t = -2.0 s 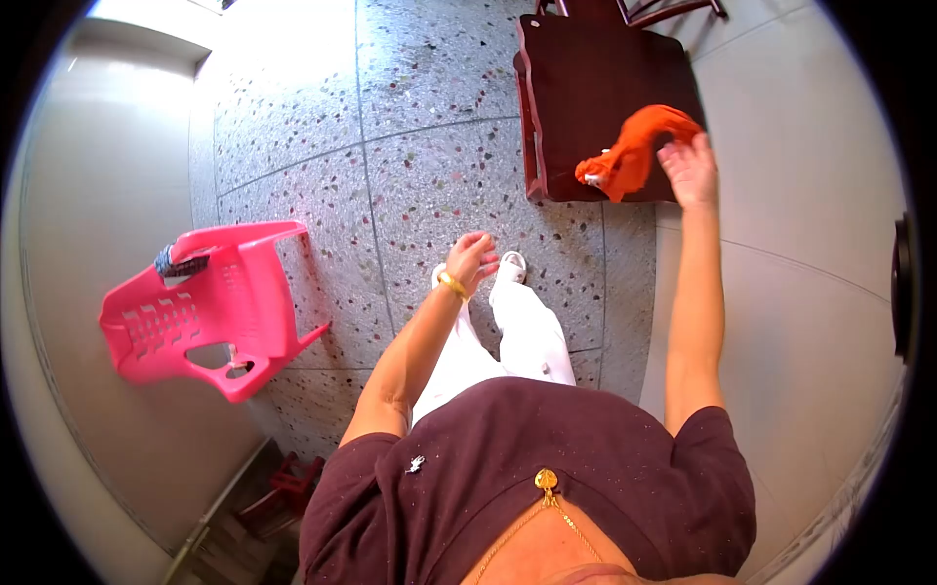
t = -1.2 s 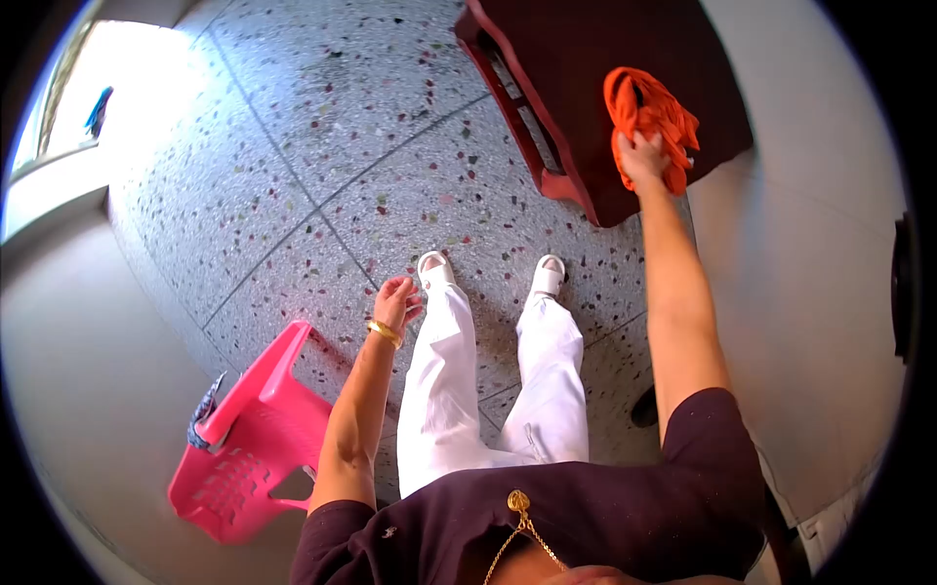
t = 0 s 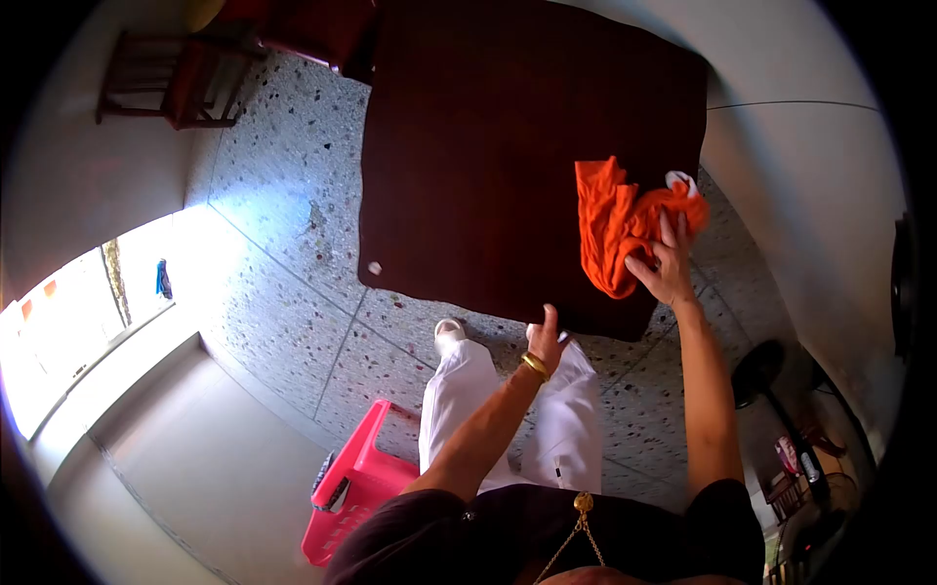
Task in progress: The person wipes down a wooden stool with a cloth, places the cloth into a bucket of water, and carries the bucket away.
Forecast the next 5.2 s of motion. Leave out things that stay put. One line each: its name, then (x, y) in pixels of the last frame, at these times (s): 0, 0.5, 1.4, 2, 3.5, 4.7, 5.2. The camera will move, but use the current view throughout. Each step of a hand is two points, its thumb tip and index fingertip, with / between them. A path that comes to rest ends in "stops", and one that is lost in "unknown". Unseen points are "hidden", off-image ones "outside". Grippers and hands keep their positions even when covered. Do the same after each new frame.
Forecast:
orange cloth: (627, 227) (563, 259) (593, 252) (491, 43) (509, 148) (444, 74) (448, 206)
dark red wooden chair: (310, 32) (310, 32) outside (335, 8) (283, 35) hidden (366, 89)
left hand: (554, 307)/(550, 308) (372, 113)/(375, 117) outside (310, 9)/(307, 11) (272, 12)/(274, 9) (461, 43)/(488, 28) (495, 27)/(497, 11)
right hand: (628, 263)/(646, 243) (541, 291)/(566, 278) (592, 266)/(616, 261) (446, 54)/(466, 45) (484, 177)/(506, 187) (411, 54)/(432, 62) (473, 239)/(483, 292)

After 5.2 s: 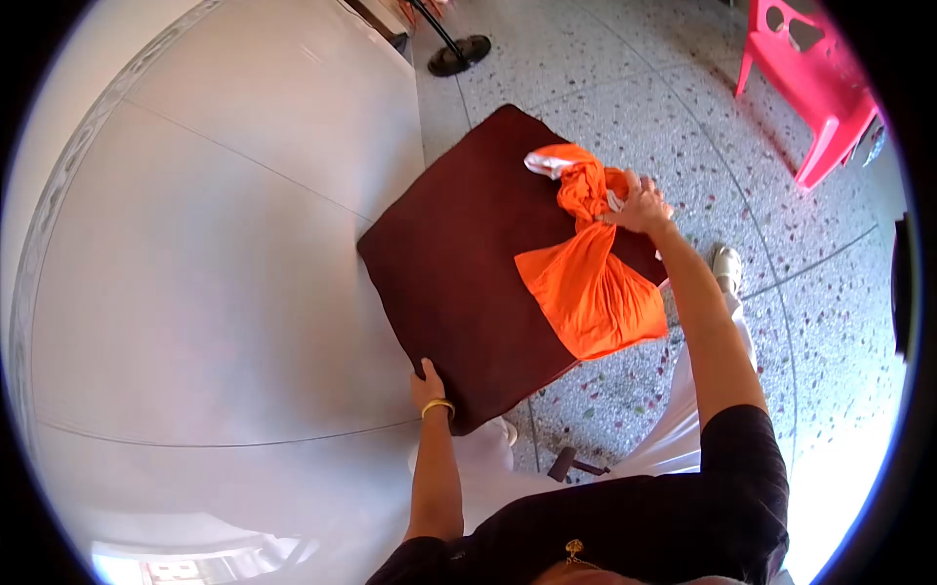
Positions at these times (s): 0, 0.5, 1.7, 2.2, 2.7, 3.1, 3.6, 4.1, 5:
orange cloth: (593, 256) (614, 285) (591, 185) (496, 337) (486, 348) (454, 328) (442, 368) (511, 354) (536, 370)
left hand: (426, 362)/(414, 377) (421, 353)/(409, 365) (417, 313)/(422, 323) (447, 333)/(440, 322) (392, 289)/(409, 287) (201, 277)/(222, 251) (258, 302)/(273, 289) (524, 407)/(513, 371) (559, 377)/(548, 364)
right hand: (601, 219)/(628, 175) (641, 258)/(668, 236) (588, 180)/(593, 163) (544, 374)/(544, 354) (599, 294)/(613, 261) (592, 246)/(590, 240) (582, 190)/(576, 191) (517, 391)/(519, 350) (568, 367)/(560, 356)

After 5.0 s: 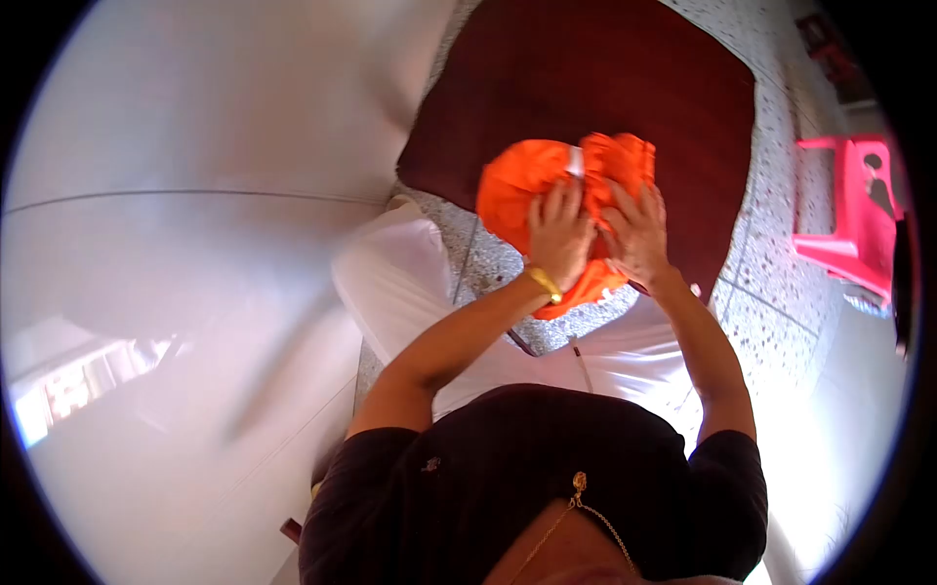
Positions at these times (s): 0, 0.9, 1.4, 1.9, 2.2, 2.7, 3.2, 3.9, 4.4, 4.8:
orange cloth: (568, 209) (660, 215) (726, 135) (627, 0) outside (488, 103) (628, 255) (607, 137) (666, 26) (714, 92)
left hand: (590, 230)/(585, 209) (630, 285)/(630, 270) (710, 162)/(724, 140) (617, 8)/outside outside (467, 180)/(455, 151) (606, 271)/(612, 256) (593, 183)/(596, 142) (675, 51)/(666, 17) (717, 154)/(727, 109)
right hand: (606, 226)/(606, 210) (644, 286)/(657, 258) (720, 177)/(738, 152) (630, 17)/(643, 3) outside (478, 173)/(475, 158) (649, 278)/(640, 279) (597, 184)/(612, 144) (675, 42)/(688, 29) (722, 140)/(739, 123)

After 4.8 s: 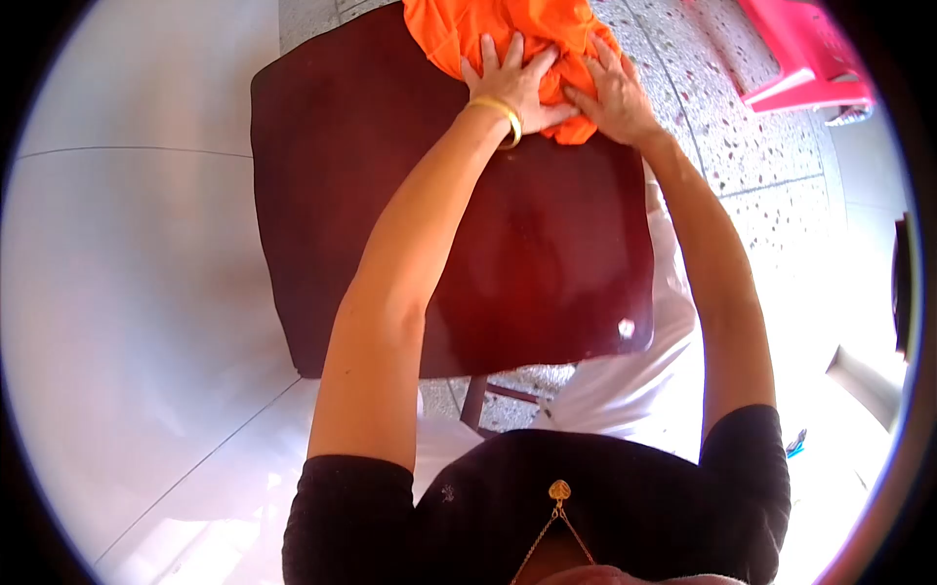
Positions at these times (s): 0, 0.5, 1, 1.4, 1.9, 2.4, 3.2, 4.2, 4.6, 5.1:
orange cloth: (520, 41) (571, 265) (489, 375) (461, 326) (458, 272) (535, 341) (430, 349) (300, 258) (292, 154) (515, 108)
left hand: (572, 115)/(550, 47) (579, 359)/(591, 312) (463, 418)/(459, 387) (383, 305)/(307, 216) (462, 282)/(438, 237) (521, 382)/(521, 367) (398, 366)/(397, 365) (258, 252)/(256, 233) (275, 156)/(254, 147) (532, 155)/(515, 119)
right hand: (571, 90)/(578, 51) (592, 339)/(608, 302) (482, 421)/(481, 389) (481, 264)/(536, 158) (460, 305)/(472, 222) (564, 368)/(551, 351) (460, 354)/(430, 338) (252, 218)/(246, 197) (270, 102)/(266, 75) (554, 66)/(580, 38)

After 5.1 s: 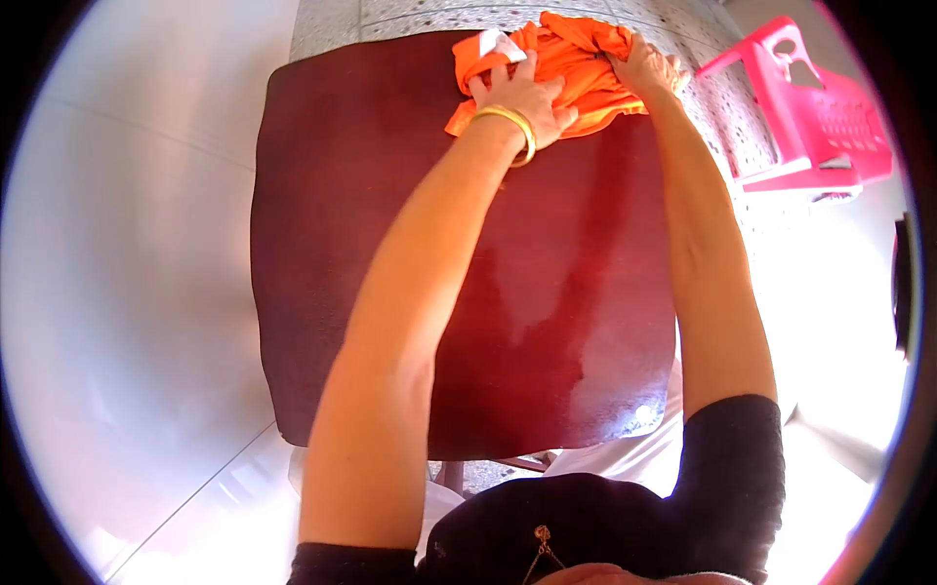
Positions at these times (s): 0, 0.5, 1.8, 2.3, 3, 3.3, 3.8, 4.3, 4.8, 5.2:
orange cloth: (556, 76) (612, 211) (505, 44) (432, 267) (460, 26) (411, 79) (602, 406) (555, 76) (574, 221) (736, 6)
left hand: (573, 114)/(558, 80) (590, 280)/(603, 236) (436, 114)/(431, 70) (353, 341)/(330, 341) (417, 33)/(402, 23) (353, 152)/(352, 142) (515, 330)/(472, 357) (566, 77)/(531, 23) (492, 393)/(505, 343) unknown
right hand: (603, 52)/(630, 38) (659, 244)/(669, 222) (456, 69)/(479, 29) (416, 312)/(417, 279) (442, 56)/(470, 33) (393, 153)/(405, 118) (677, 314)/(656, 313) (563, 91)/(585, 39) (576, 373)/(581, 347) unknown

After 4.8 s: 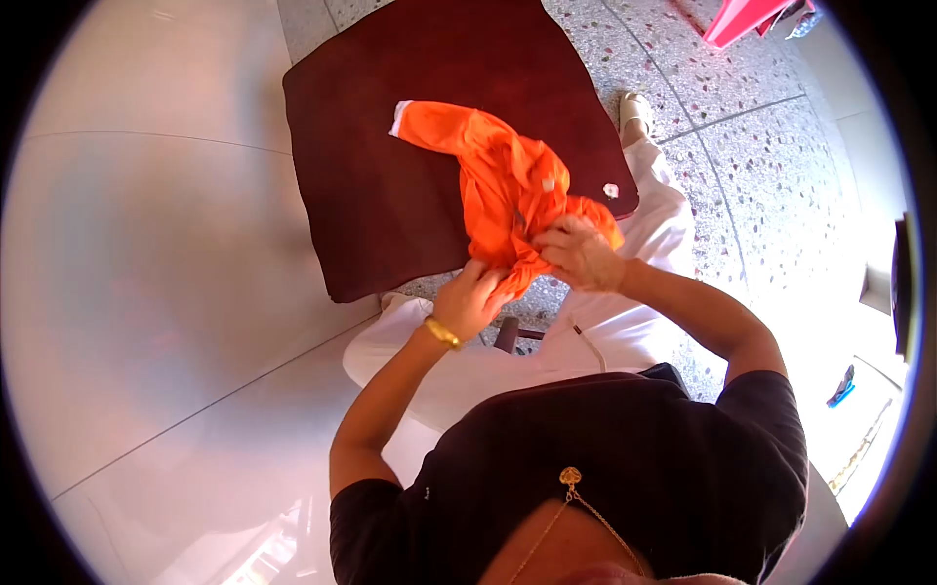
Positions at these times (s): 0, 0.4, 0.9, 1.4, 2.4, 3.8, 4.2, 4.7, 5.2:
orange cloth: (515, 197) (503, 84) (510, 88) (492, 254) (359, 212) (392, 165) (429, 125) (389, 15) (333, 208)
left hand: (507, 296)/(504, 271) (438, 68)/(376, 19) (524, 141)/(494, 104) (473, 300)/(465, 282) (351, 245)/(332, 231) (329, 228)/(309, 227) (314, 233)/(314, 232) stops
right hand: (548, 273)/(545, 259) (555, 25)/outside (545, 131)/(542, 91) (506, 314)/(510, 307) (347, 256)/(342, 215) (376, 217)/(373, 168) (456, 125)/(445, 103) (355, 46)/(373, 10) (374, 233)/(352, 221)

